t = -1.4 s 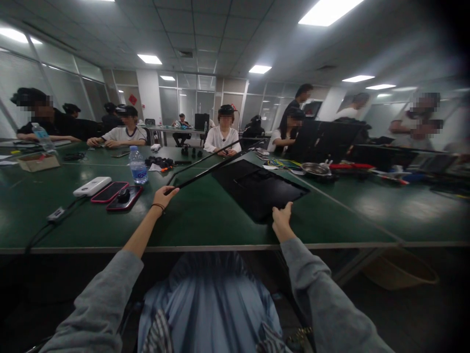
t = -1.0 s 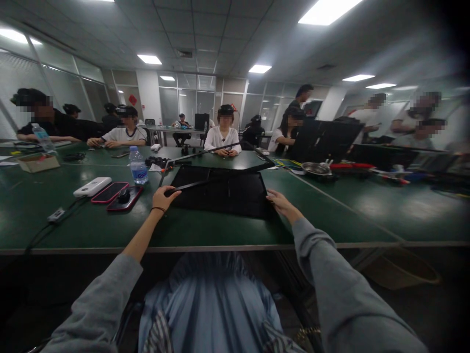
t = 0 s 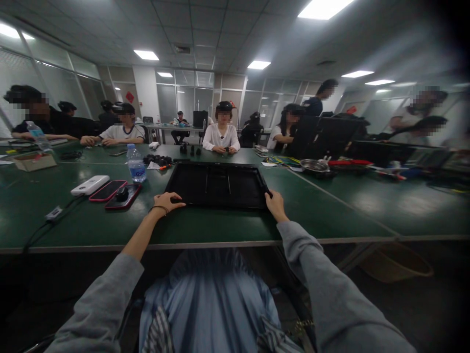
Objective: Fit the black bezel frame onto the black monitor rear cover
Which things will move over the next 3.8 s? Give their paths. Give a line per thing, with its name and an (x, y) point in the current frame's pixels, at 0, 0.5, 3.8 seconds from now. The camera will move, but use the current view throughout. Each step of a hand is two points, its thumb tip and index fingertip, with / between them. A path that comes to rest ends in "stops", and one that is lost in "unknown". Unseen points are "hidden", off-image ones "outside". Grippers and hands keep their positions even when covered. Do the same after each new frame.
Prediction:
left hand: (185, 204)/(181, 200) (170, 195)/(168, 190) (174, 189)/(171, 190)

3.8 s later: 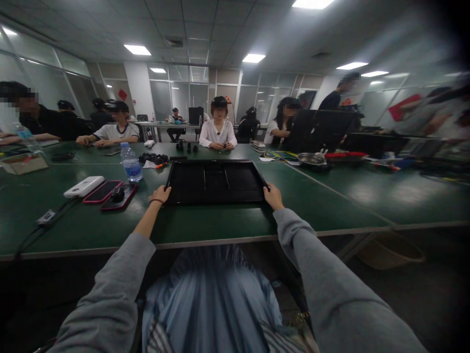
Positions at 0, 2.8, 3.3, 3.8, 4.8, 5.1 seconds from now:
black bezel frame: (216, 180) (309, 168) (240, 154) (213, 174) (212, 180) (211, 185)
left hand: (171, 188)/(168, 189) (151, 187)/(152, 184) (154, 178)/(151, 181) (166, 185)/(165, 188) (164, 189)/(164, 188) (164, 193)/(164, 190)
right hand: (265, 188)/(265, 184) (314, 188)/(338, 179) (275, 178)/(286, 164) (264, 187)/(269, 180) (262, 189)/(262, 185) (260, 191)/(260, 187)

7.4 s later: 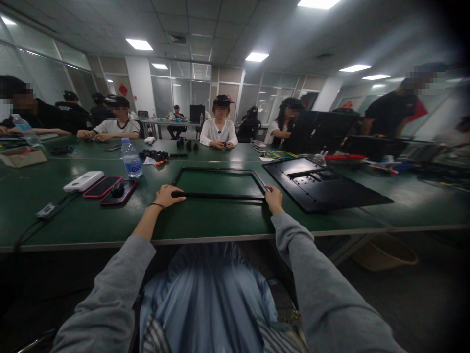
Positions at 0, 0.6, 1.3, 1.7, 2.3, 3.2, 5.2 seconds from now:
black bezel frame: (218, 182) (218, 182) (219, 182) (219, 181) (217, 181) (216, 182) (216, 163)
right hand: (268, 194)/(264, 187) (267, 194)/(263, 187) (267, 193)/(263, 187) (266, 192)/(264, 186) (259, 189)/(264, 184) (266, 189)/(266, 184) unknown

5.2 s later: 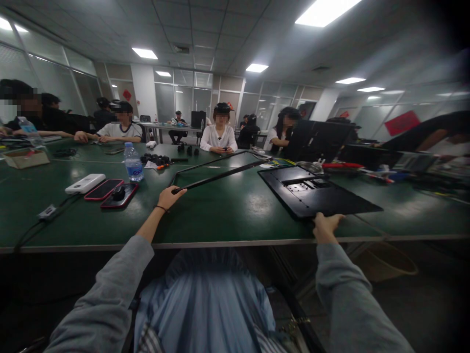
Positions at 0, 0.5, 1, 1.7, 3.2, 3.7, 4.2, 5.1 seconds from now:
black bezel frame: (217, 169) (217, 160) (214, 158) (222, 176) (221, 184) (221, 184) (220, 184) (217, 184)
black monitor rear cover: hidden (261, 185) (224, 185) stops
left hand: (185, 190)/(181, 192) (182, 186)/(179, 188) (181, 186)/(176, 186) (191, 196)/(186, 193) (176, 191)/(174, 188) (174, 190)/(173, 187) (176, 190)/(175, 189) (170, 190)/(168, 188)

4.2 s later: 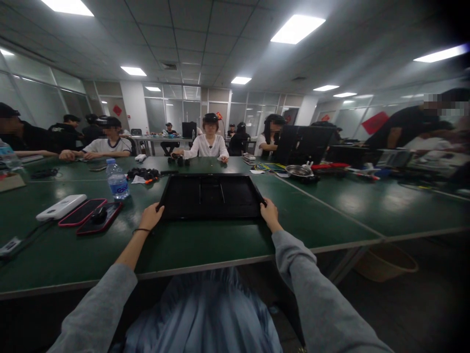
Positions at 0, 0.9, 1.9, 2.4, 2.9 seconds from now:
black bezel frame: (210, 196) (206, 197) (201, 198) stops
left hand: (163, 206)/(163, 204) (156, 207)/(155, 204) (152, 208)/(148, 209) (152, 205)/(144, 207) (158, 204)/(147, 192)
right hand: (263, 204)/(262, 198) (259, 205)/(259, 200) (252, 203)/(253, 198) (254, 201)/(256, 198) (251, 199)/(263, 190)

